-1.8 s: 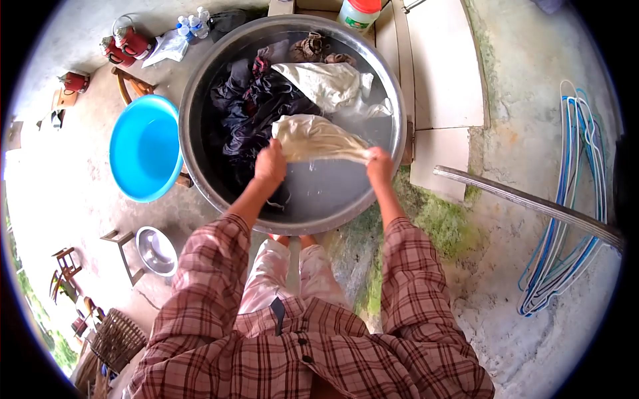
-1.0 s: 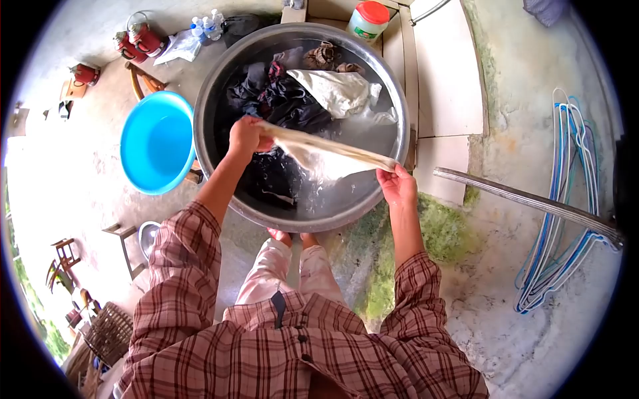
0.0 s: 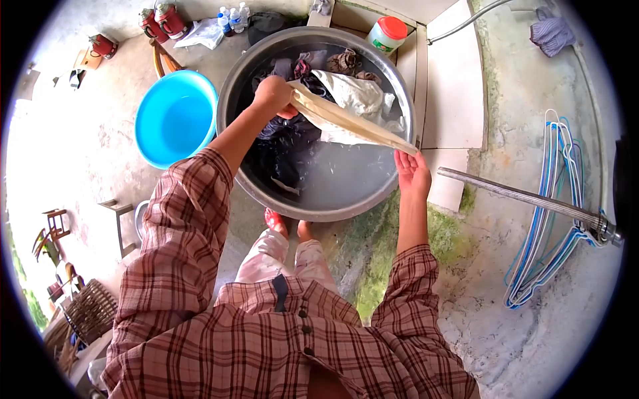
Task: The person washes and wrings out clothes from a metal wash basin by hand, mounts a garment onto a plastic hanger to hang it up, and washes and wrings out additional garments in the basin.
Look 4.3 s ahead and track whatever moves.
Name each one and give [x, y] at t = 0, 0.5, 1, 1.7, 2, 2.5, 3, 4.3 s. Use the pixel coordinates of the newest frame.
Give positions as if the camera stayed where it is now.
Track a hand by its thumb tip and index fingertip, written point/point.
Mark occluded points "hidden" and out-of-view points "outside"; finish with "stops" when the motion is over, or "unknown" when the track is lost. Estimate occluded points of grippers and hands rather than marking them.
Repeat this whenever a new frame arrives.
cream cloth garment: [347, 124] [350, 133] [352, 139] [331, 166] [356, 129] [344, 140] [328, 168] [334, 156]
left hand: [289, 89]/[292, 91] [316, 91]/[316, 89] [311, 125]/[318, 122] [292, 143]/[287, 142] [295, 101]/[296, 96] [294, 126]/[283, 127] [270, 168]/[272, 164] [302, 180]/[308, 179]
right hand: [419, 153]/[413, 149] [403, 146]/[406, 146] [404, 161]/[400, 151] [379, 166]/[379, 164] [426, 149]/[422, 145] [410, 166]/[408, 160] [379, 197]/[377, 191] [336, 178]/[337, 178]

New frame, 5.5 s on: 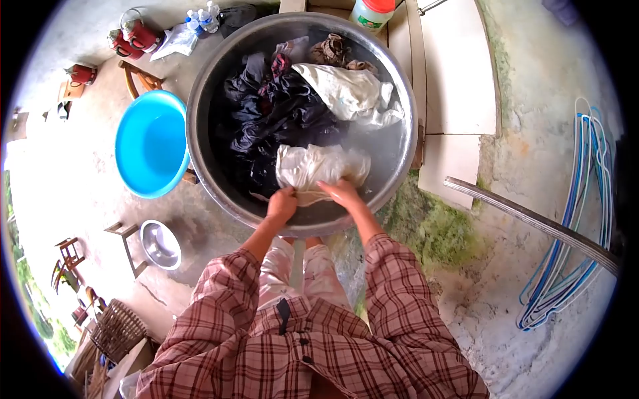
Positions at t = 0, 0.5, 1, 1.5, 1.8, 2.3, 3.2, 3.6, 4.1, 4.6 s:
cream cloth garment: [319, 170] [322, 167] [296, 186] [338, 164] [337, 172] [274, 222] [281, 155] [281, 163] [236, 197] [240, 149]
left hand: [293, 197]/[294, 191] [301, 196]/[302, 189] [309, 155]/[326, 175] [269, 196]/[270, 201] [286, 191]/[289, 196] [269, 157]/[297, 173] [293, 172]/[305, 177] [284, 191]/[276, 176] [218, 181]/[228, 194] [252, 187]/[250, 175]
right hand: [320, 187]/[329, 186] [331, 180]/[337, 181] [304, 230]/[294, 220] [352, 174]/[353, 168] [337, 177]/[337, 171] [279, 265]/[252, 251] [260, 121]/[272, 133] [269, 133]/[280, 142] [264, 128]/[206, 97] [234, 126]/[237, 132]

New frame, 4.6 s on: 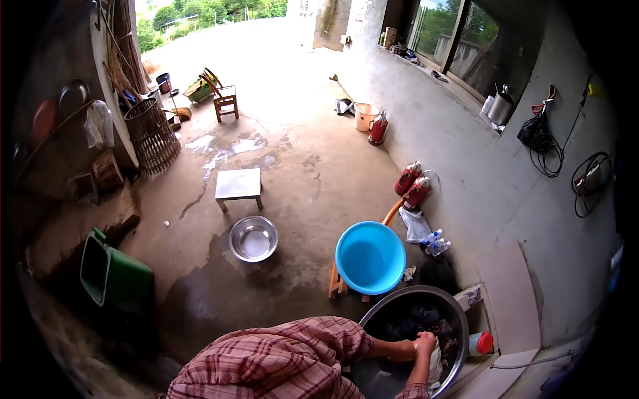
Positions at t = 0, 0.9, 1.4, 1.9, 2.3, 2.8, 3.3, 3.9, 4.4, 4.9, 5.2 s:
cream cloth garment: [419, 341] [443, 352] [422, 341] [408, 342] [434, 351] [454, 342] [416, 344] [465, 368] [473, 377] [439, 381] [428, 377]
left hand: [417, 356]/[414, 351] [451, 340]/[450, 354] [421, 361]/[411, 361] [403, 351]/[399, 345] [437, 339]/[438, 357] [456, 345]/[450, 352] [416, 354]/[416, 347] [457, 361]/[460, 381] [465, 385]/[454, 384] [438, 392]/[430, 389] [425, 389]/[416, 388]
right hand: [422, 331]/[419, 334] [477, 351]/[480, 338] [428, 326]/[424, 329] [421, 327]/[413, 331] [478, 345]/[476, 307] [472, 317]/[468, 313] [433, 331]/[431, 332] [492, 372]/[504, 330] [497, 355]/[495, 340] [457, 363]/[452, 367] [446, 364]/[440, 366]

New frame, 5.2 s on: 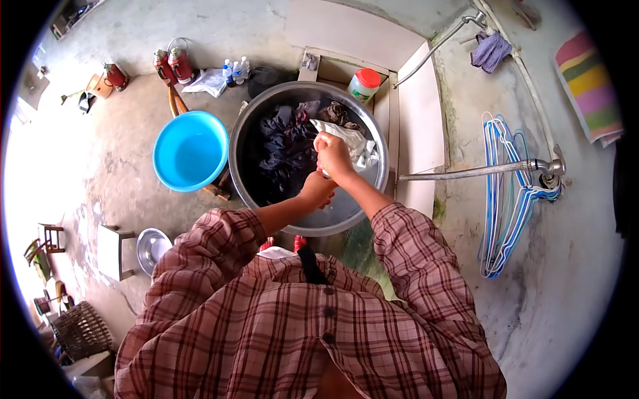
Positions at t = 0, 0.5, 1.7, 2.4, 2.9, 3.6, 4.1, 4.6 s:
cream cloth garment: [324, 170] [314, 175] [301, 176] [331, 289] [256, 278] [283, 314] [297, 331] [310, 330]
left hand: [341, 178]/[333, 188] [328, 179]/[313, 176] [271, 130]/[296, 128] [270, 235]/[267, 243] [290, 289]/[290, 272] [257, 289]/[263, 269] [259, 281]/[253, 267] [259, 259]/[263, 255]
right hand: [320, 141]/[317, 151] [318, 150]/[317, 151] [328, 235]/[325, 209] [359, 292]/[370, 281] [286, 313]/[302, 291] [359, 341]/[346, 328] [385, 356]/[378, 356] [381, 365]/[384, 359]

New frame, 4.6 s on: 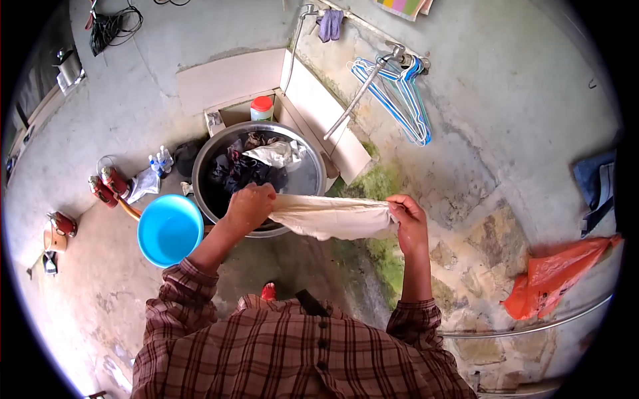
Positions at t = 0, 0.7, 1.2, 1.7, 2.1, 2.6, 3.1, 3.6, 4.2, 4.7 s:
cream cloth garment: [332, 216] [307, 211] [327, 196] [349, 160] [322, 239] [317, 255] [342, 201] [373, 229] [356, 224] [386, 214]
left hand: [271, 199]/[271, 196] [263, 157]/[264, 154] [264, 157]/[271, 153] [261, 131]/[273, 117] [273, 195]/[279, 195] [279, 207]/[280, 210] [296, 192]/[303, 189] [339, 238]/[339, 210] [386, 181]/[375, 178] [347, 191]/[337, 185]
right hand: [392, 204]/[389, 199] [358, 223]/[362, 221] [397, 183]/[392, 184] [426, 163]/[441, 153] [389, 222]/[389, 215] [375, 240]/[377, 237] [401, 196]/[399, 194] [382, 189]/[373, 182] [356, 241]/[356, 237] [426, 207]/[427, 202]

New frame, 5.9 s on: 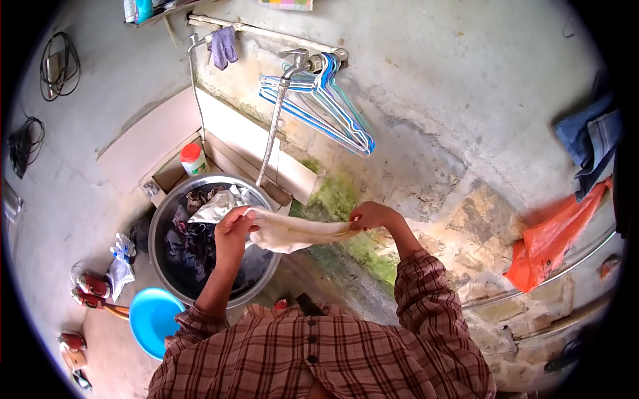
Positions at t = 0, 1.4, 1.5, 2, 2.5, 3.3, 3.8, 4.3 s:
cream cloth garment: [298, 232] [228, 257] [229, 257] [236, 260] [236, 260] [251, 263] [276, 253] [326, 233]
white plastic hanger: [316, 108] [307, 99] [308, 99] [304, 107] [316, 104] [373, 112] [406, 232] [441, 233]
left hand: [249, 214]/[253, 209] [213, 237]/[216, 235] [214, 238]/[217, 235] [220, 241]/[223, 239] [223, 242]/[227, 240] [239, 245]/[242, 243] [262, 223]/[262, 218] [329, 192]/[326, 184]
right hand: [352, 229]/[354, 225] [331, 125]/[334, 114] [332, 124]/[335, 114] [339, 118]/[335, 125] [358, 114]/[361, 111] [412, 151]/[414, 154] [417, 252]/[421, 245] [439, 257]/[425, 252]

